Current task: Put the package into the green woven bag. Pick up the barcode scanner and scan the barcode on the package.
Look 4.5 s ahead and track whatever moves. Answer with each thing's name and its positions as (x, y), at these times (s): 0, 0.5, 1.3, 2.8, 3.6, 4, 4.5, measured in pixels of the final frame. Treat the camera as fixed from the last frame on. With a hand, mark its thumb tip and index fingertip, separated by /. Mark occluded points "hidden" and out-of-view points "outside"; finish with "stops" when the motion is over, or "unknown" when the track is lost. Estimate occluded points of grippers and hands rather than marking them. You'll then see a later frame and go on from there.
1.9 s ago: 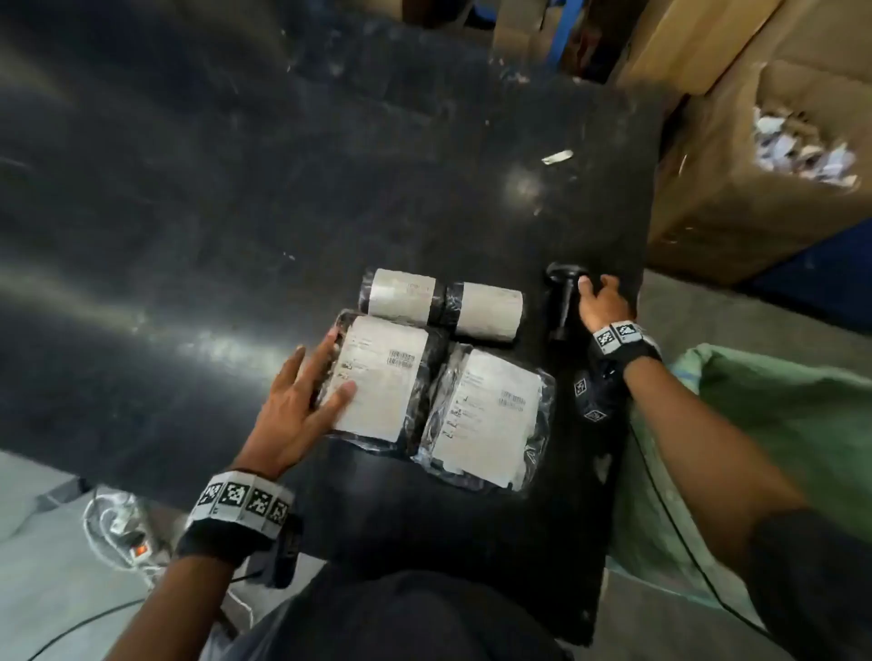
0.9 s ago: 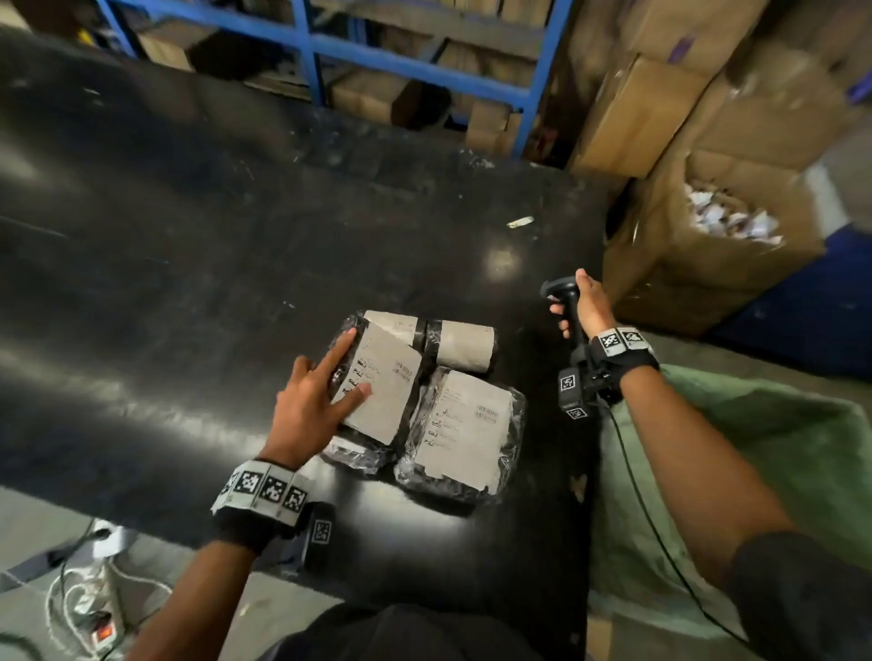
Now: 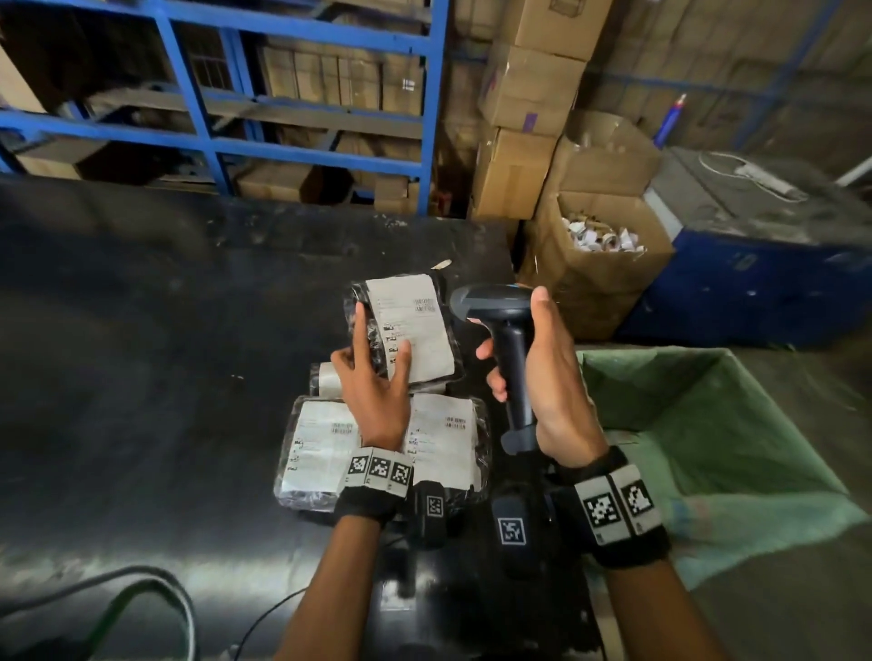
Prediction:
black barcode scanner: (505, 352) (527, 394) (506, 519) (506, 519) (506, 519) (506, 519) (520, 513)
flat black package with white label: (405, 328) (407, 340) (508, 347) (577, 440) (598, 438) stops
left hand: (408, 344)/(358, 310) (410, 352)/(364, 316) (491, 358)/(454, 319) (586, 449)/(567, 396) (504, 404)/(477, 378) (447, 456)/(406, 406) (464, 467)/(442, 400)
right hand: (541, 294)/(488, 312) (552, 354)/(537, 348) (566, 393)/(577, 362) (586, 445)/(591, 434) (576, 386)/(564, 383) (515, 470)/(536, 465) (529, 464)/(510, 481)

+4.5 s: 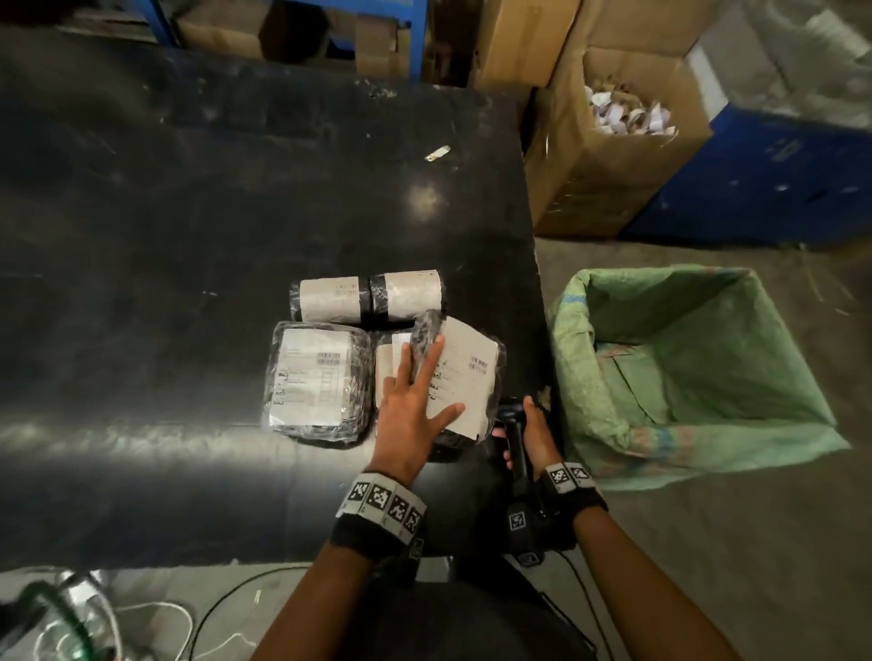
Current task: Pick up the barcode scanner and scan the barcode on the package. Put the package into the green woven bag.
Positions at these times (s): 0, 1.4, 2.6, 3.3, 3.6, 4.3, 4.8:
black barcode scanner: (514, 436) (587, 365) (498, 417) stops
plastic-wrapped black package with white label: (458, 377) (483, 296) (537, 316) (671, 354) (650, 355) (632, 372) (636, 372)
left hand: (460, 407)/(438, 338) (488, 314)/(457, 269) (528, 330)/(501, 282) (628, 352)/(599, 310) (613, 358)/(589, 317) (606, 364)/(587, 319) (459, 334)/(437, 310)
right hand: (527, 395)/(505, 407) (614, 313)/(585, 320) (570, 328)/(581, 286) (694, 335)/(686, 317) (668, 341)/(666, 325) (639, 373)/(643, 350) (577, 317)/(567, 299)

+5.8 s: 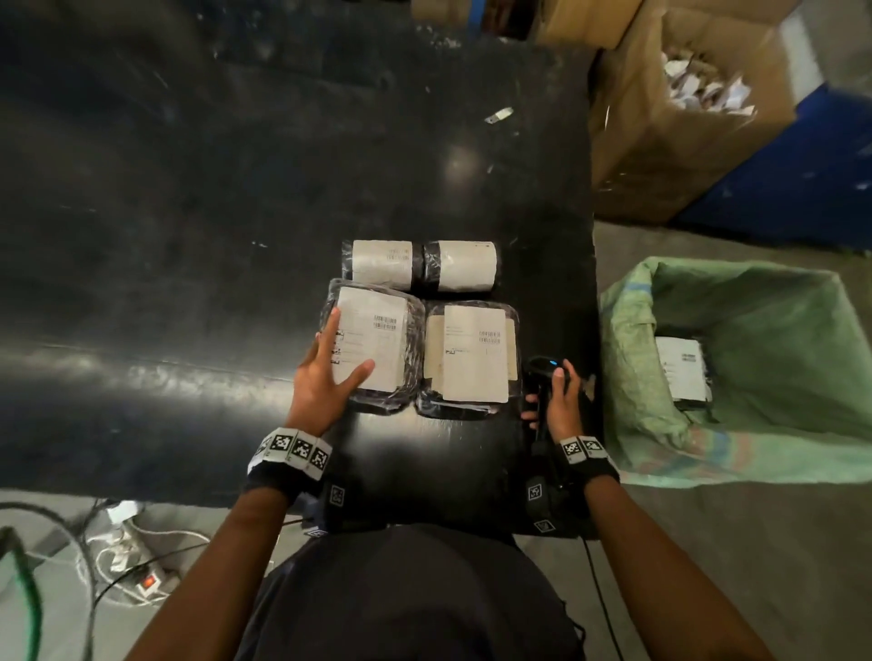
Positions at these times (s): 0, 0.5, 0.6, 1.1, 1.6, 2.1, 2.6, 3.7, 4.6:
black barcode scanner: (540, 393) (549, 389) (560, 373) (623, 314) (634, 325) (566, 388) (532, 376) stops
plastic-wrapped black package with barcode label: (372, 342) (370, 344) (367, 336) (484, 289) (498, 298) (454, 332) (492, 339) (745, 345) (620, 352)
left hand: (369, 365)/(337, 311) (364, 346)/(335, 305) (362, 342)/(330, 299) (490, 310)/(457, 268) (503, 316)/(469, 276) (456, 350)/(415, 316) (486, 354)/(453, 313) (700, 354)/(666, 310) (668, 370)/(652, 315)
right hand: (559, 369)/(561, 361) (568, 356)/(561, 352) (583, 339)/(570, 336) (684, 261)/(642, 240) (695, 276)/(646, 257) (584, 358)/(579, 357) (564, 350)/(579, 330) (760, 332)/(764, 306) (637, 349)/(641, 335)

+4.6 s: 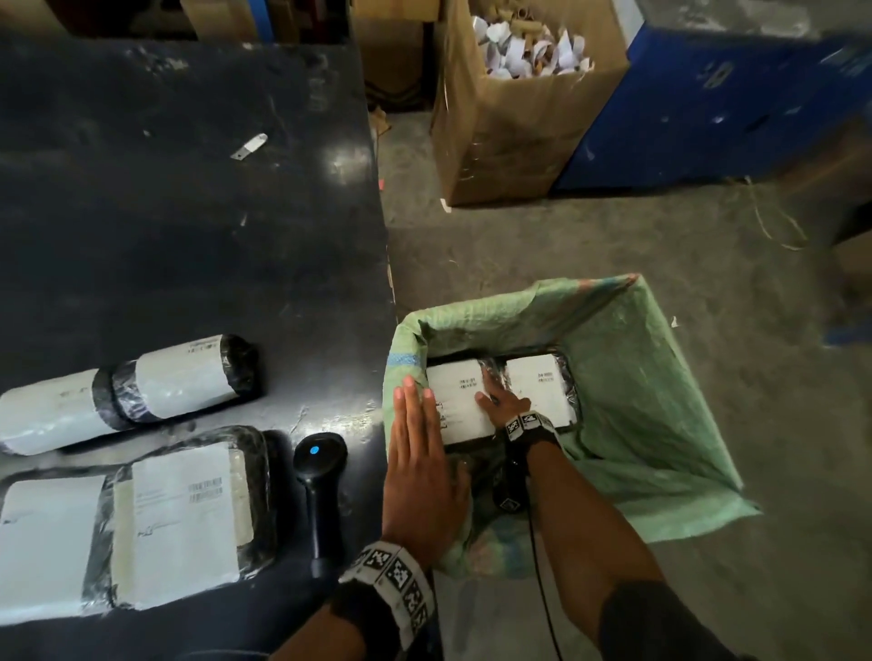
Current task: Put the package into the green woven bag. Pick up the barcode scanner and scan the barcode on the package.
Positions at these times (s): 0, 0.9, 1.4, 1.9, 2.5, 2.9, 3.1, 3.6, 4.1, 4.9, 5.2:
black barcode scanner: (320, 491) (320, 491) (321, 487) (336, 488) (269, 561) (235, 590) (240, 582) (341, 516) (316, 491) stops
black package with white and beige labels: (191, 518) (191, 518) (190, 529) (204, 506) (149, 503) (134, 518) (126, 526) (99, 588) (128, 576) (433, 459) (548, 385)
left hand: (459, 461)/(425, 395) (144, 556)/(98, 494) (186, 557)/(105, 499) (190, 525)/(120, 484) (156, 528)/(42, 506) (135, 543)/(17, 524) (128, 551)/(6, 536) (90, 625)/outside (108, 611)/outside (401, 521)/(349, 434) (476, 463)/(432, 404)
right hand: (474, 394)/(483, 370) (289, 519)/(330, 456) (296, 478)/(326, 443) (305, 469)/(323, 442) (222, 559)/(203, 515) (166, 607)/(144, 551) (175, 599)/(157, 540) (313, 499)/(325, 484) (284, 506)/(300, 454) (480, 483)/(492, 418) (575, 383)/(573, 350)

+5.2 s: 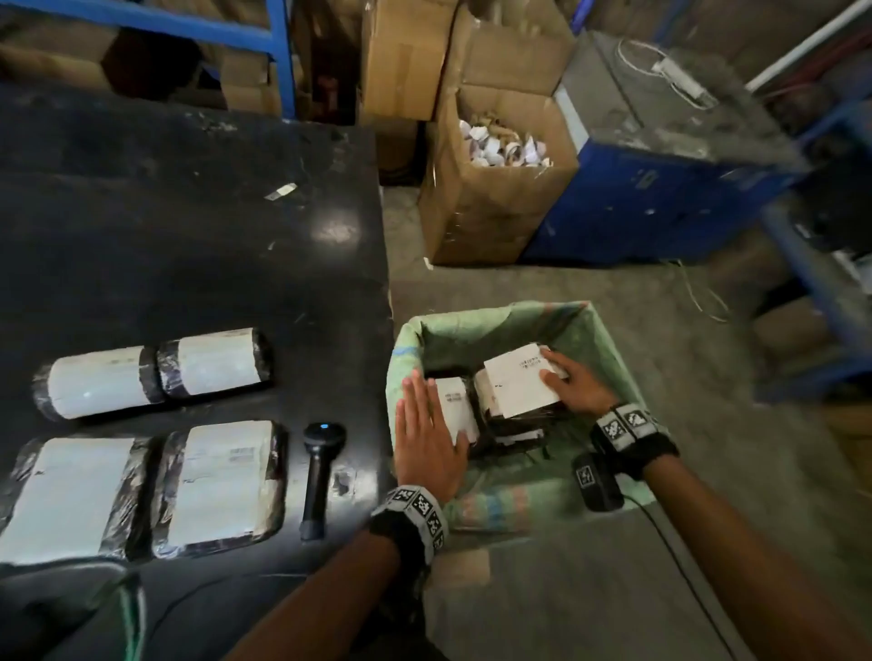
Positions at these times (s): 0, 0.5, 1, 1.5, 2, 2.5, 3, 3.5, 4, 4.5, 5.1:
black barcode scanner: (319, 470) (319, 470) (319, 470) (319, 470) (319, 470) (328, 463) (339, 460) (285, 423) (291, 422) (327, 421) (327, 461)
black package with white and beige labels: (519, 382) (509, 394) (513, 403) (522, 398) stops
black package with mostly blank white label: (74, 499) (74, 499) (74, 499) (74, 499) (74, 499) (93, 492) (84, 504) (44, 453) (131, 414) (136, 441) (107, 490)
left hand: (463, 428)/(429, 382) (444, 427)/(421, 388) (450, 441)/(431, 385) (369, 400)/(376, 374) (56, 519)/(21, 479) (66, 531)/(18, 476) (81, 523)/(18, 476) (41, 483)/outside (140, 442)/(38, 415) (146, 466)/(37, 440) (105, 520)/(2, 490)
right hand: (540, 374)/(538, 352) (525, 384)/(525, 365) (527, 399)/(529, 372) (430, 357)/(427, 351) (314, 452)/(347, 422) (310, 449)/(332, 422) (316, 431)/(329, 417) (255, 392)/(238, 367) (242, 416)/(221, 365) (282, 407)/(285, 371) (311, 452)/(334, 432)

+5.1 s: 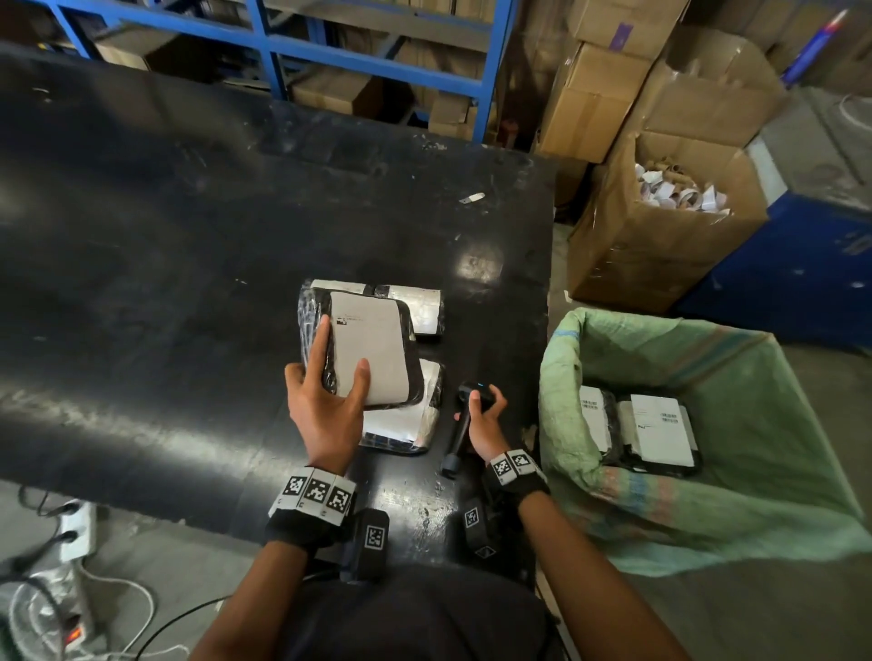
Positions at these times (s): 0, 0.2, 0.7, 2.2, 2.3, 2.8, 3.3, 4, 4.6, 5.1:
black barcode scanner: (463, 423) (455, 429) (455, 429) (455, 429) (455, 429) (464, 432) (475, 428) (511, 390) (526, 380) (480, 420)
black package with mostly blank white label: (362, 348) (373, 348) (482, 357) (594, 404) stops
small black package with white barcode label: (406, 417) (406, 417) (406, 417) (406, 417) (406, 417) (398, 398) (405, 398) (428, 379) (431, 356) (399, 345)
left hand: (362, 363)/(318, 321) (374, 362)/(330, 318) (472, 363)/(442, 316) (560, 380)/(554, 345) (512, 364)/(503, 330) (386, 422)/(359, 368) (395, 432)/(375, 371) (418, 385)/(397, 344) (425, 370)/(395, 327) (391, 359)/(359, 318)
right hand: (471, 392)/(487, 387) (475, 387)/(502, 378) (514, 363)/(533, 329) (613, 352)/(618, 337) (594, 329)/(596, 316) (466, 395)/(491, 380) (466, 396)/(486, 377) (531, 337)/(519, 331) (551, 320)/(535, 308) (480, 377)/(494, 374)

